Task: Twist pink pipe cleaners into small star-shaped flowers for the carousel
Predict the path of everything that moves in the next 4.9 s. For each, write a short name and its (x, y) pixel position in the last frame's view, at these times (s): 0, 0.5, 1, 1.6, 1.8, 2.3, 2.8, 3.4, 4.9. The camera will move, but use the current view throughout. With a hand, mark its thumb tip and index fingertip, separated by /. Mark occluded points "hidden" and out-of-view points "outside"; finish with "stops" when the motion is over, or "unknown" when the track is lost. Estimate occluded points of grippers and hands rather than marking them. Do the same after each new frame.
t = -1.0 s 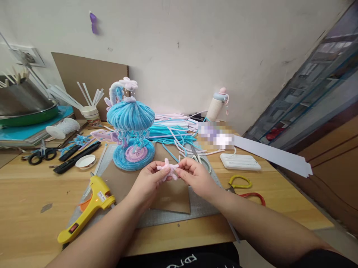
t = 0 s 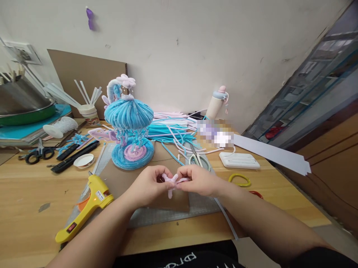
pink pipe cleaner star flower: (171, 183) (169, 180) (171, 176) (173, 174) (173, 175) (172, 172) (170, 170) (169, 174) (176, 178)
left hand: (178, 183)/(174, 183) (176, 176)/(175, 177) (174, 172)/(175, 175) (171, 168)/(171, 168) (173, 171)/(172, 170) (175, 170)/(171, 171) (174, 169)/(169, 172) (173, 168)/(169, 172) (179, 179)/(178, 178)
right hand: (177, 186)/(178, 187) (179, 180)/(182, 186) (179, 178)/(175, 178) (174, 172)/(176, 173) (173, 173)/(175, 174) (174, 170)/(177, 172) (177, 173)/(177, 179) (175, 178)/(174, 180) (176, 174)/(177, 171)

